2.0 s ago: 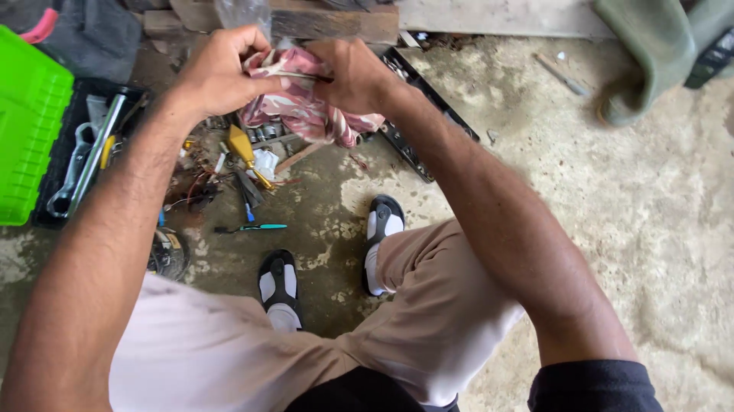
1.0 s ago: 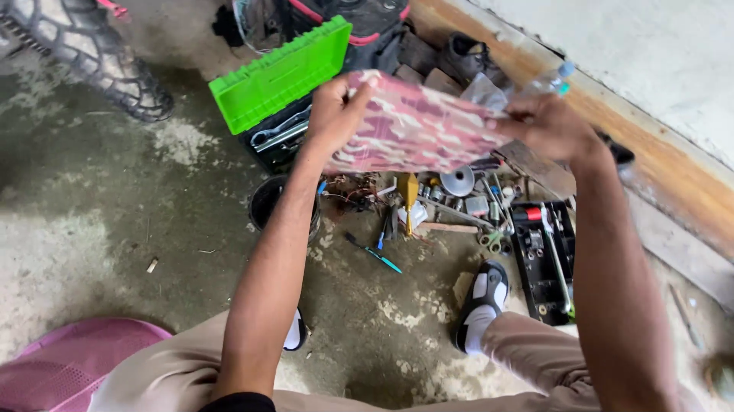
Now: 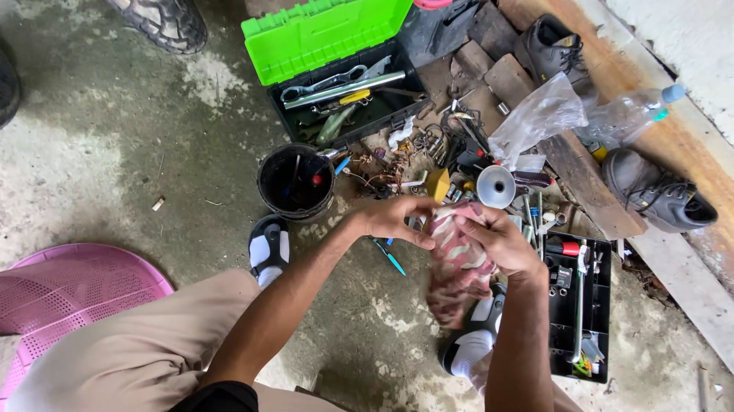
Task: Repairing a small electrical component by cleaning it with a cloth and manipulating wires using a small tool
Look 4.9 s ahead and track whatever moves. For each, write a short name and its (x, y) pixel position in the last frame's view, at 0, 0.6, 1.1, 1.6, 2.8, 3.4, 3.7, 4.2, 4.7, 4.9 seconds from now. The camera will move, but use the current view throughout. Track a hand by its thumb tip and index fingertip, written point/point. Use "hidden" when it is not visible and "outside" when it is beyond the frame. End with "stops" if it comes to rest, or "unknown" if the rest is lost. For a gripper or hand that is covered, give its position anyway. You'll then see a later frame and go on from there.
pink camouflage cloth: (459, 261) (419, 197) (421, 192) (436, 204) (456, 201) (457, 205) (455, 210) (452, 216) (450, 197) (442, 199)
left hand: (436, 247)/(440, 220) (403, 162)/(422, 155) (401, 155)/(406, 150) (409, 175)/(410, 148) (413, 173)/(410, 162) (440, 179)/(435, 171) (461, 225)/(461, 202) (434, 209)/(431, 200) (419, 165)/(421, 160) (404, 161)/(413, 145)
right hand: (455, 215)/(449, 216) (486, 212)/(433, 201) (464, 208)/(491, 172) (479, 205)/(533, 168) (516, 201)/(507, 202) (486, 192)/(481, 193) (467, 202)/(451, 198) (474, 212)/(460, 208) (472, 179)/(449, 184) (455, 180)/(443, 183)

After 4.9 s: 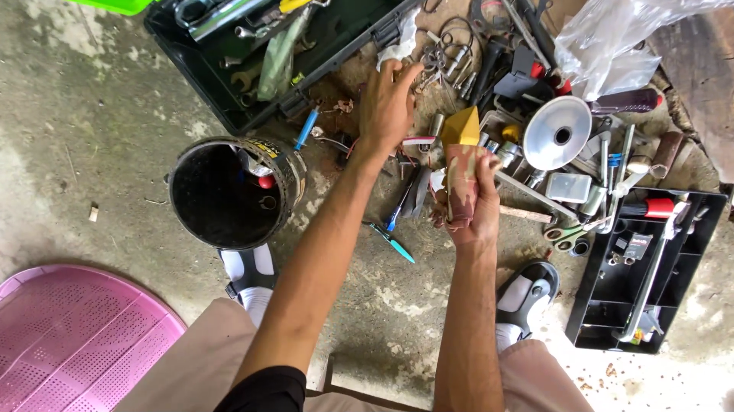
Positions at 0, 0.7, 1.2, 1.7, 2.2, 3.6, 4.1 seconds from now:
pink camouflage cloth: (462, 185) (480, 173) (459, 193) (471, 204) (484, 189) (484, 208) (468, 223)
small gold star-shaped metal part: hidden (440, 117) (453, 154) (468, 162) (456, 181) (459, 163) (448, 184)
left hand: (407, 95)/(420, 67) (434, 121)/(440, 112) (448, 166)/(451, 137) (460, 161)/(484, 139) (447, 176)/(463, 176) (447, 151)/(444, 188) (452, 159)/(438, 196)
right hand: (486, 159)/(467, 152) (499, 139)/(493, 141) (480, 159)/(471, 166) (490, 168)/(488, 163) (463, 188)/(475, 175) (477, 187)/(481, 169) (456, 206)/(458, 193)

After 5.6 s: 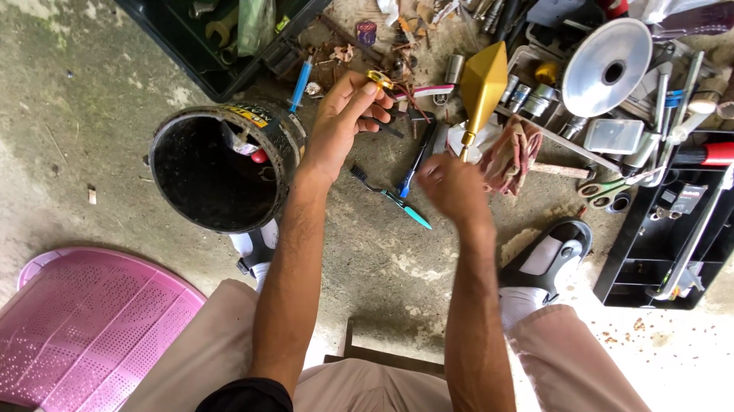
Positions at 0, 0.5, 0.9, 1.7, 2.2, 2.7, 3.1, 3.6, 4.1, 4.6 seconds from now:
small gold star-shaped metal part: (380, 80) (385, 91) (387, 95) (436, 262) (472, 301) (479, 356) (492, 369) (490, 366) (489, 367) (493, 298)
teal and black toothbrush: (392, 198) (381, 188) (437, 172) outside outside outside outside outside outside outside
left hand: (376, 89)/(381, 94) (384, 109)/(384, 103) (378, 104)/(385, 115) (419, 246)/(419, 278) (472, 291)/(441, 310) (496, 366)/(443, 352) (490, 388)/(460, 357) (492, 379)/(462, 358) (476, 386)/(458, 351) (494, 292)/(456, 305)
right hand: (422, 172)/(418, 175) (375, 186)/(378, 179) (436, 146)/(428, 138) (675, 308)/(604, 298) outside outside outside outside outside outside/(646, 375)

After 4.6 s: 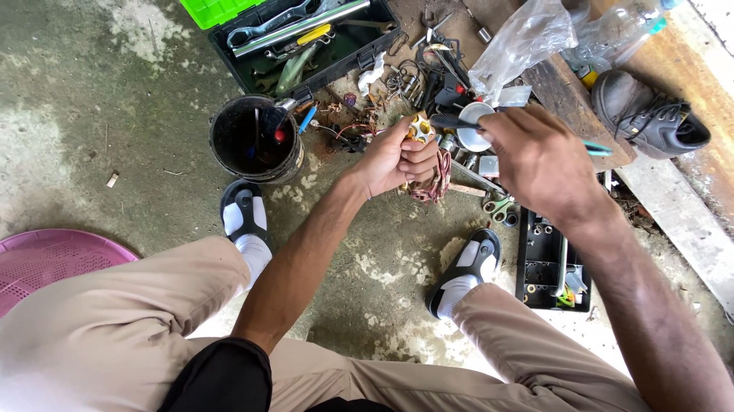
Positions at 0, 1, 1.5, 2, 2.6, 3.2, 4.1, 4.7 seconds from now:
small gold star-shaped metal part: (420, 128) (424, 98) (420, 93) (415, 93) (412, 93) (412, 91) (410, 90) (410, 98)
teal and black toothbrush: (518, 135) (505, 132) (498, 130) (496, 130) (490, 131) (487, 130) (479, 132) (487, 127)
left hand: (419, 115)/(403, 150) (417, 113)/(422, 103) (415, 105)/(415, 97) (410, 107)/(411, 96) (407, 105)/(407, 94) (407, 103)/(407, 92) (402, 104)/(406, 92) (396, 100)/(409, 106)
right hand: (519, 146)/(480, 131) (491, 126)/(486, 119) (484, 126)/(477, 122) (482, 127)/(476, 122) (479, 127)/(471, 124) (481, 129)/(472, 126) (475, 130)/(465, 127) (476, 123)/(470, 117)

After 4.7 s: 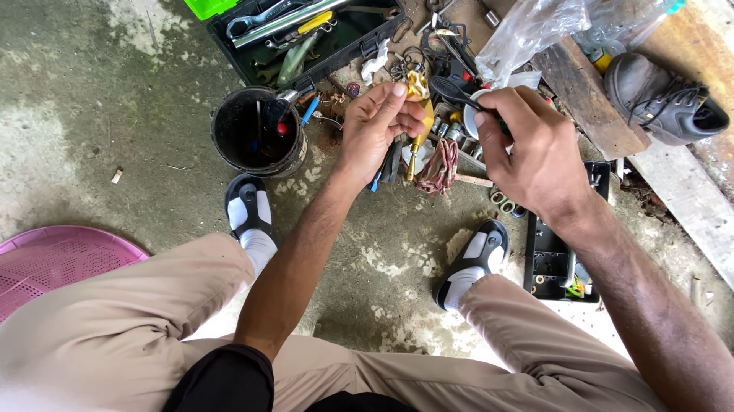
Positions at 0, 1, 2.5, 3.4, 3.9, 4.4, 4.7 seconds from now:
small gold star-shaped metal part: (415, 87) (425, 115) (424, 124) (420, 130) stops
teal and black toothbrush: (497, 117) (518, 124) (515, 128) (520, 129) stops
left hand: (401, 90)/(414, 96) (413, 110)/(420, 125) (413, 124)/(425, 116) (412, 126)/(423, 124) (411, 128)/(421, 125) stops
right hand: (485, 112)/(479, 106) (494, 116)/(485, 110) (491, 126)/(482, 122) (490, 129)/(480, 122) (495, 127)/(480, 125) (491, 125)/(480, 121) (492, 124)/(483, 119)

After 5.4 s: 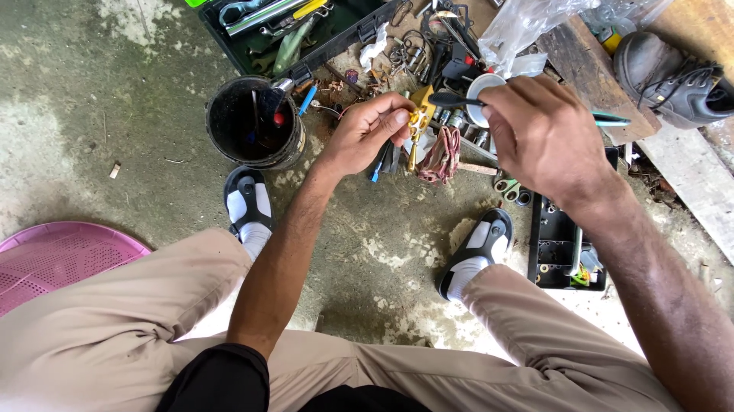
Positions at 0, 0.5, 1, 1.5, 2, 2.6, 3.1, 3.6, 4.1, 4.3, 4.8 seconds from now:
small gold star-shaped metal part: (416, 118) (418, 119) (428, 126) (433, 124) (430, 120) (423, 102) (417, 89) stops
teal and black toothbrush: (526, 110) (527, 111) (494, 110) (479, 121) (497, 114) (502, 102) (495, 115) stops
left hand: (406, 117)/(418, 118) (408, 120)/(420, 119) (419, 125)/(415, 125) (426, 124)/(423, 119) (424, 128)/(416, 118) (414, 116)/(414, 97) (412, 110)/(410, 93) stops
right hand: (491, 108)/(483, 101) (493, 109)/(484, 105) (489, 121)/(478, 123) (479, 128)/(462, 127) (485, 121)/(484, 108) (492, 110)/(489, 105) (481, 113)/(481, 108) stops

